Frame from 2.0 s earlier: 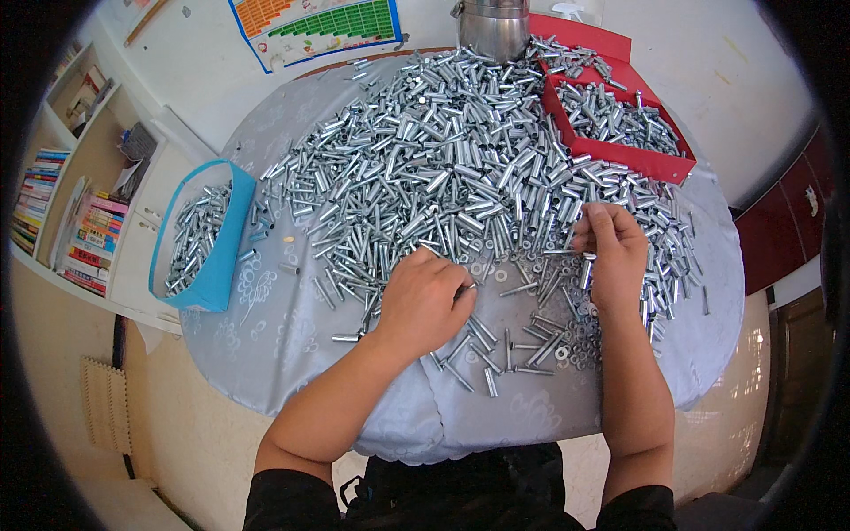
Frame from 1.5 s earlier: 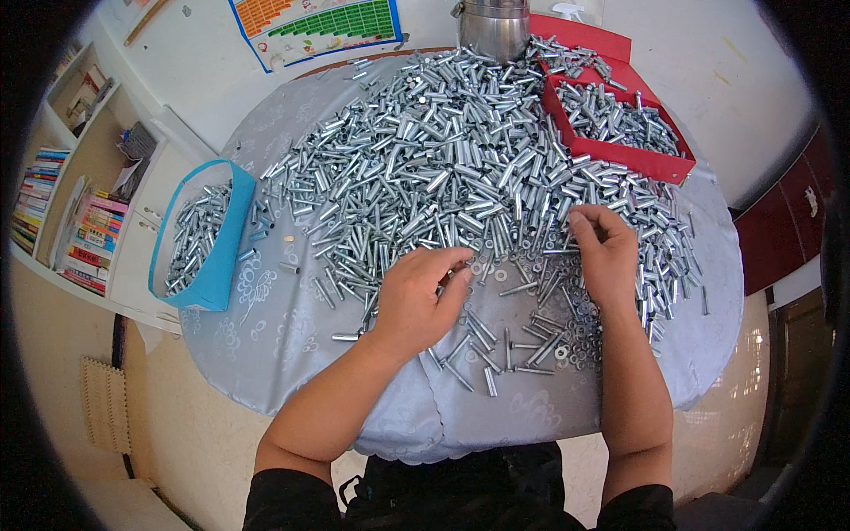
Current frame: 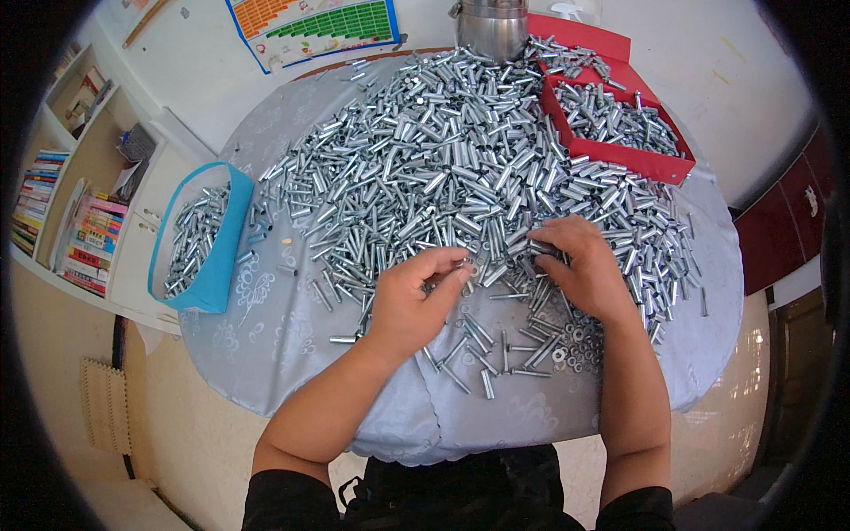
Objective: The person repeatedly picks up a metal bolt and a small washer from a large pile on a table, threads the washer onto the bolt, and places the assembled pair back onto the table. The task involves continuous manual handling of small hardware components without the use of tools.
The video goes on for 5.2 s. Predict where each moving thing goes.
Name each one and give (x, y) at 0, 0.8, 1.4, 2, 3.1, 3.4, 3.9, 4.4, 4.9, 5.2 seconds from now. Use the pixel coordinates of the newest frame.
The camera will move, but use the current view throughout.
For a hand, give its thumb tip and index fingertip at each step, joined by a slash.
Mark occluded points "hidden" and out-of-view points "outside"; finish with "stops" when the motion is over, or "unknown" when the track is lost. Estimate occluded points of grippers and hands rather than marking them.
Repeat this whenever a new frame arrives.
metal bolt: (460, 264) (466, 259) (472, 268) (480, 269) (463, 252) (466, 254) (471, 259) (471, 260) (472, 259) (481, 263)
metal sleeve: (542, 247) (509, 264) (495, 269) (483, 269) (462, 252) (464, 254) (469, 259) (470, 260) (471, 259) (479, 263)
left hand: (461, 275)/(464, 260) (447, 258)/(450, 246) (461, 272)/(467, 257) (468, 281)/(472, 263) (451, 265)/(454, 248) (453, 267)/(456, 249) (455, 272)/(460, 253) (456, 271)/(461, 252) (456, 271)/(462, 253) (462, 275)/(467, 256)
right hand: (547, 262)/(537, 236) (519, 277)/(514, 258) (513, 283)/(512, 267) (515, 278)/(512, 267) (533, 282)/(533, 279) (541, 284)/(544, 280) (539, 288)/(537, 283) (545, 291)/(535, 286) (543, 292)/(542, 284) (534, 271)/(535, 267)

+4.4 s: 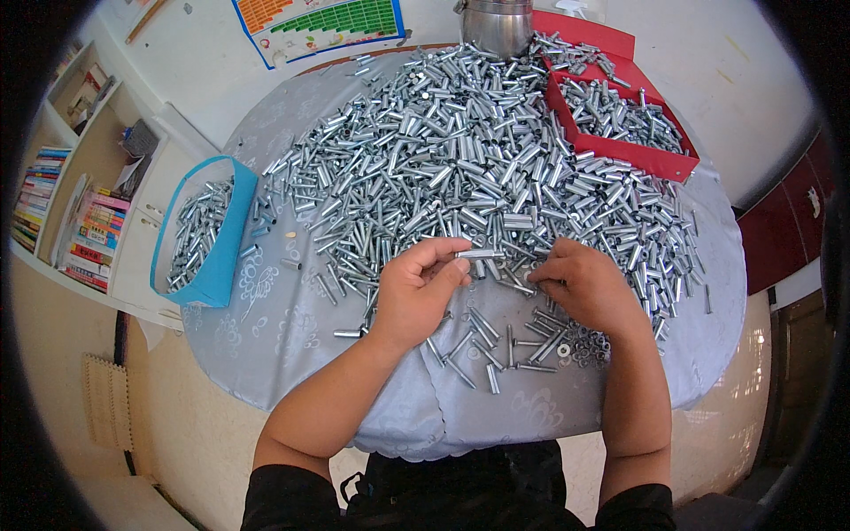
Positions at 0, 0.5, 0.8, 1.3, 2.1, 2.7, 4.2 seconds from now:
metal bolt: (477, 254) (478, 253) (486, 257) stops
metal sleeve: (475, 254) (477, 253) (485, 257) stops
small metal washer: hidden hidden (529, 266) (522, 258) (517, 259) (510, 262) hidden
left hand: (461, 264)/(467, 246) (462, 265)/(467, 247) (468, 268)/(473, 250) (474, 273)/(479, 254) stops
right hand: (550, 285)/(540, 281) (549, 287)/(547, 279) (540, 265)/(541, 261) (534, 260)/(532, 251) (525, 265)/(525, 256) (520, 273)/(521, 266) (547, 299)/(546, 290)

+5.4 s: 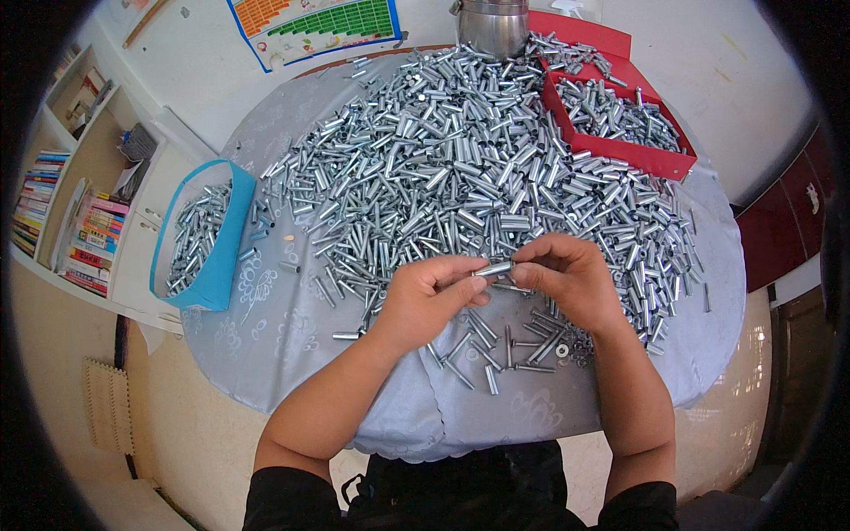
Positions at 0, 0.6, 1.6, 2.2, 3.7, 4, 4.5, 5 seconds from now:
metal bolt: (493, 269) (480, 254) (486, 261) (493, 265) stops
metal sleeve: (493, 269) (481, 254) (486, 261) (491, 265) stops
left hand: (478, 283)/(485, 264) (467, 270)/(473, 252) (472, 276)/(477, 258) (475, 280)/(480, 264) stops
right hand: (516, 273)/(517, 264) (546, 264)/(544, 255) (537, 275)/(534, 261) (523, 271)/(519, 255) (521, 271)/(525, 267) (519, 273)/(521, 267) (517, 276)/(517, 268) (517, 284)/(515, 267)

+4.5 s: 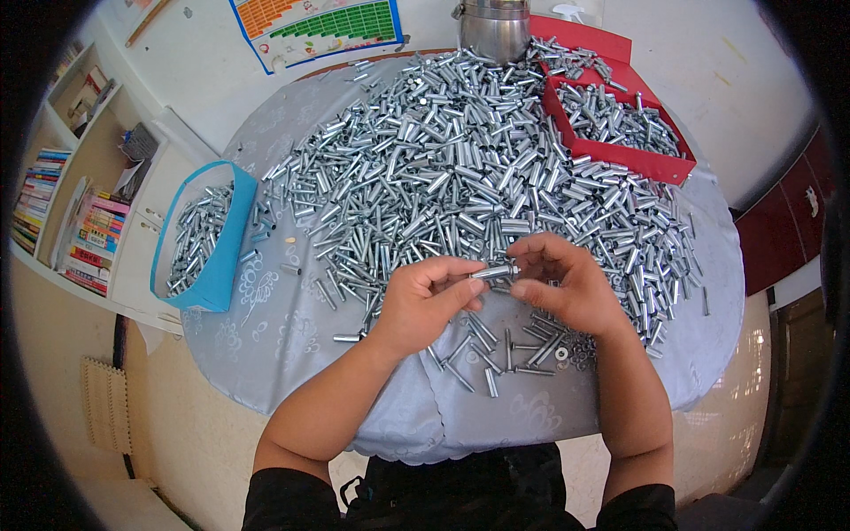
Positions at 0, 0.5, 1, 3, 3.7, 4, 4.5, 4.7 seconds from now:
metal bolt: hidden hidden hidden (459, 261) (451, 233) (455, 242) (472, 250) (476, 253)
metal sleeve: hidden hidden hidden hidden (488, 273) (503, 260) (524, 240) (528, 237)
left hand: (475, 286)/(481, 269) (474, 286)/(480, 269) (476, 290)/(483, 270) (460, 269)/(464, 251) (440, 252)/(441, 239) (444, 256)/(446, 243) (452, 264)/(454, 251) (456, 267)/(458, 254)
right hand: (517, 280)/(517, 272) (517, 288)/(515, 270) (516, 280)/(516, 277) (532, 265)/(534, 256) (513, 278)/(502, 268) (498, 296)/(492, 286) (531, 249)/(531, 226) (539, 237)/(537, 226)

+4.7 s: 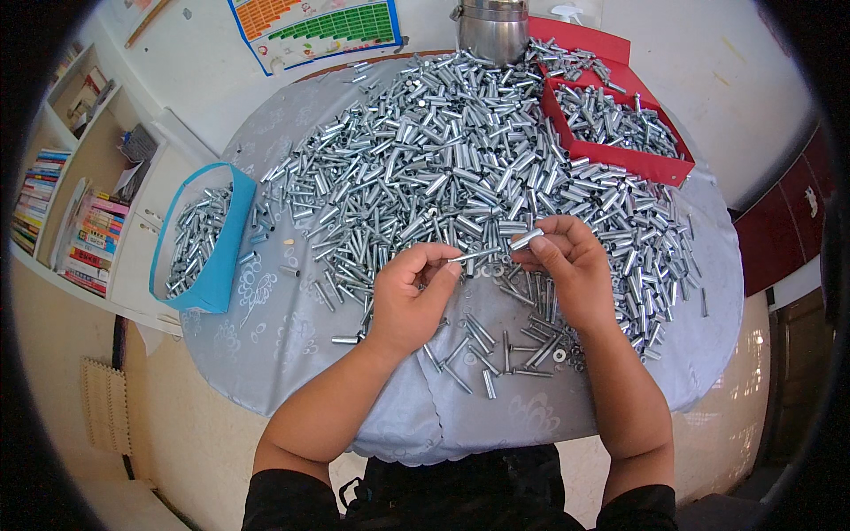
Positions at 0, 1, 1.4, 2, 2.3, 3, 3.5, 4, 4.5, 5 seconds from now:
metal sleeve: (526, 239) (489, 262) (480, 266) (469, 256) (467, 255) (467, 254) (472, 259) stops
left hand: (453, 269)/(455, 256) (469, 283)/(472, 259) (468, 279)/(470, 261) (458, 269)/(459, 252) (457, 268)/(459, 251) (456, 266)/(458, 249) (458, 274)/(461, 257) stops
right hand: (537, 239)/(535, 228) (513, 269)/(508, 258) (516, 267)/(513, 264) (531, 262)/(532, 254) (528, 272)/(526, 264) (507, 275)/(511, 269) (514, 257)/(512, 259) (510, 262)/(508, 261) (516, 266)/(514, 256) (525, 287)/(527, 277)

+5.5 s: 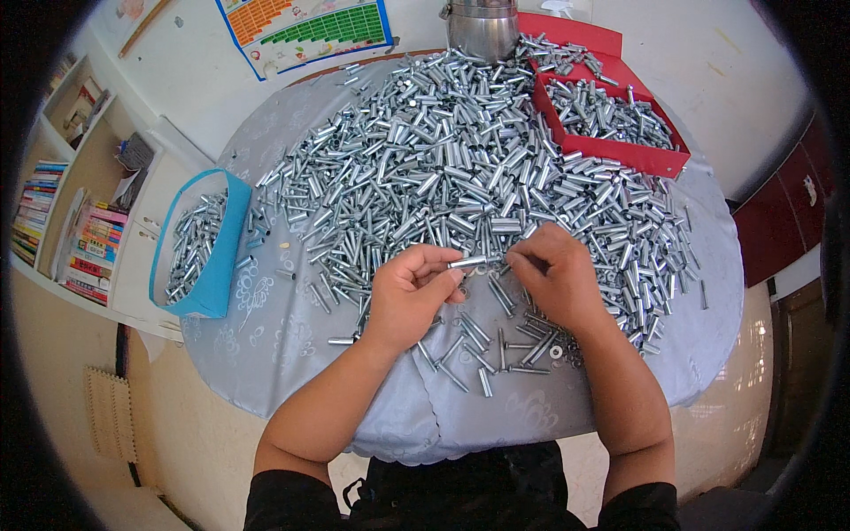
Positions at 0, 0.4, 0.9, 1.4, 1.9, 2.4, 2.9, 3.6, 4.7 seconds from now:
right hand: (515, 264)/(520, 263) (511, 264)/(513, 258) (510, 268)/(510, 259) (509, 271)/(509, 257) (526, 250)/(526, 241) (515, 265)/(514, 255) (509, 264)/(508, 250) (505, 261)/(501, 263) (503, 274)/(500, 254)

